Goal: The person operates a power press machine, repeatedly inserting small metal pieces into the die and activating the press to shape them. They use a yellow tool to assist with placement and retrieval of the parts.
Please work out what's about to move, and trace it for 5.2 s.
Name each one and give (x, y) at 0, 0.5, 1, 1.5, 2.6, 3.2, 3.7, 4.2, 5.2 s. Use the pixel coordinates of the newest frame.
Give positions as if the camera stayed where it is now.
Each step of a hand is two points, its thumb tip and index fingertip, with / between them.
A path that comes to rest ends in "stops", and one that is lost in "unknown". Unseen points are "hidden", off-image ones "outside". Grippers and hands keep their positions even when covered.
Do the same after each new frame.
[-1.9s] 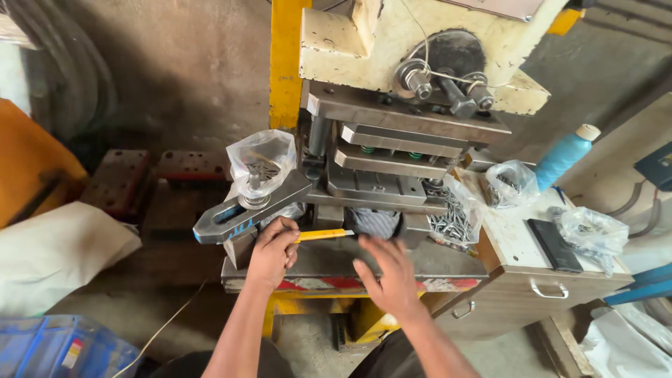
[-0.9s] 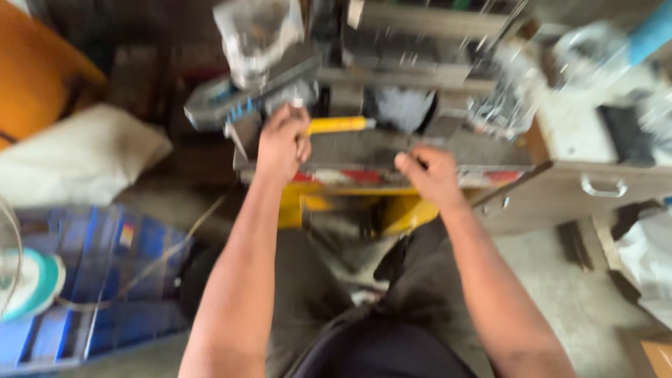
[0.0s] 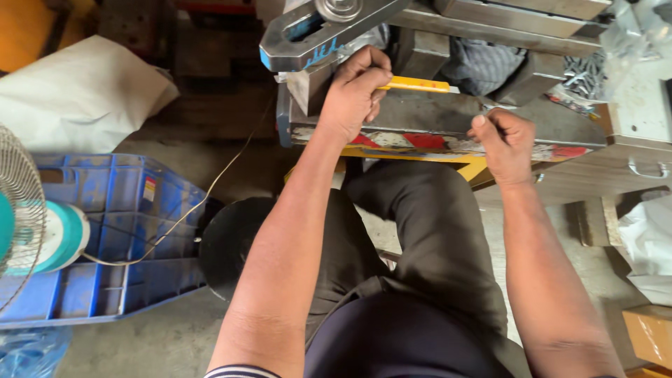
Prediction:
yellow flat tool with metal tip: (414, 84) (413, 86) outside outside outside outside (447, 6) (425, 75) (434, 59)
left hand: (393, 68)/(391, 66) (379, 78)/(381, 75) outside (426, 8)/(424, 2) outside (438, 11)/(439, 8) (416, 31)/(415, 29) (397, 78)/(394, 78) (400, 68)/(400, 64)
right hand: (475, 116)/(476, 133) (469, 129)/(478, 141) (472, 136)/(480, 140) (481, 137)/(491, 142) (478, 138)/(490, 142) (475, 137)/(489, 141) (472, 137)/(484, 140) (480, 30)/outside outside

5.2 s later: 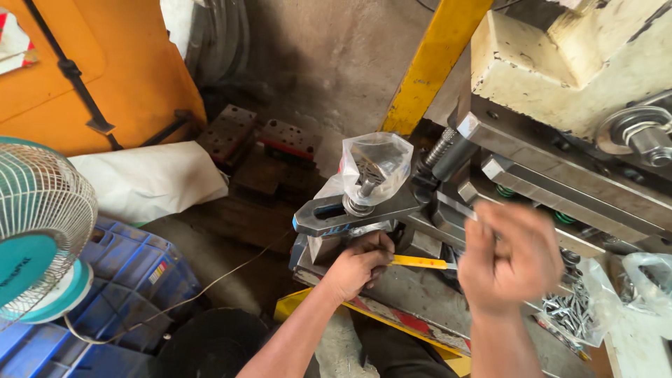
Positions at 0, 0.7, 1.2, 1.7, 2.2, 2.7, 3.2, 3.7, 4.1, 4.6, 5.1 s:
small thin metal piece: (457, 207) hidden hidden hidden (459, 220) hidden hidden hidden hidden hidden hidden
left hand: (388, 258)/(389, 255) (383, 258)/(381, 256) stops
right hand: (475, 212)/(488, 210) (449, 234)/(478, 202) (457, 237)/(458, 223) (475, 231)/(483, 227) (464, 229)/(472, 227) (451, 243)/(474, 219) (448, 242)/(471, 203) (448, 240)/(470, 197) (451, 245)/(474, 200) (451, 243)/(480, 201) (450, 323)/(455, 314)

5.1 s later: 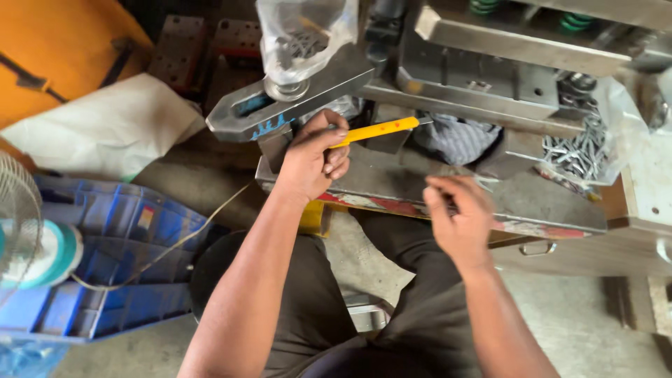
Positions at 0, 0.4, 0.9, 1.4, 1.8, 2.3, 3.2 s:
yellow flat tool with metal tip: (378, 130) (375, 130) (373, 130) (368, 131) (357, 131) (361, 130) (372, 130)
left hand: (340, 133)/(339, 132) (339, 133)/(337, 131) (336, 133)/(334, 129) (330, 135)/(329, 131) (323, 133)/(324, 128) (326, 133)/(328, 129) (342, 136)/(341, 133)
right hand: (429, 188)/(434, 177) (386, 188)/(395, 168) (400, 207)/(409, 191) (414, 186)/(410, 161) (420, 178)/(425, 175) (417, 186)/(425, 171) (434, 82)/(460, 44)

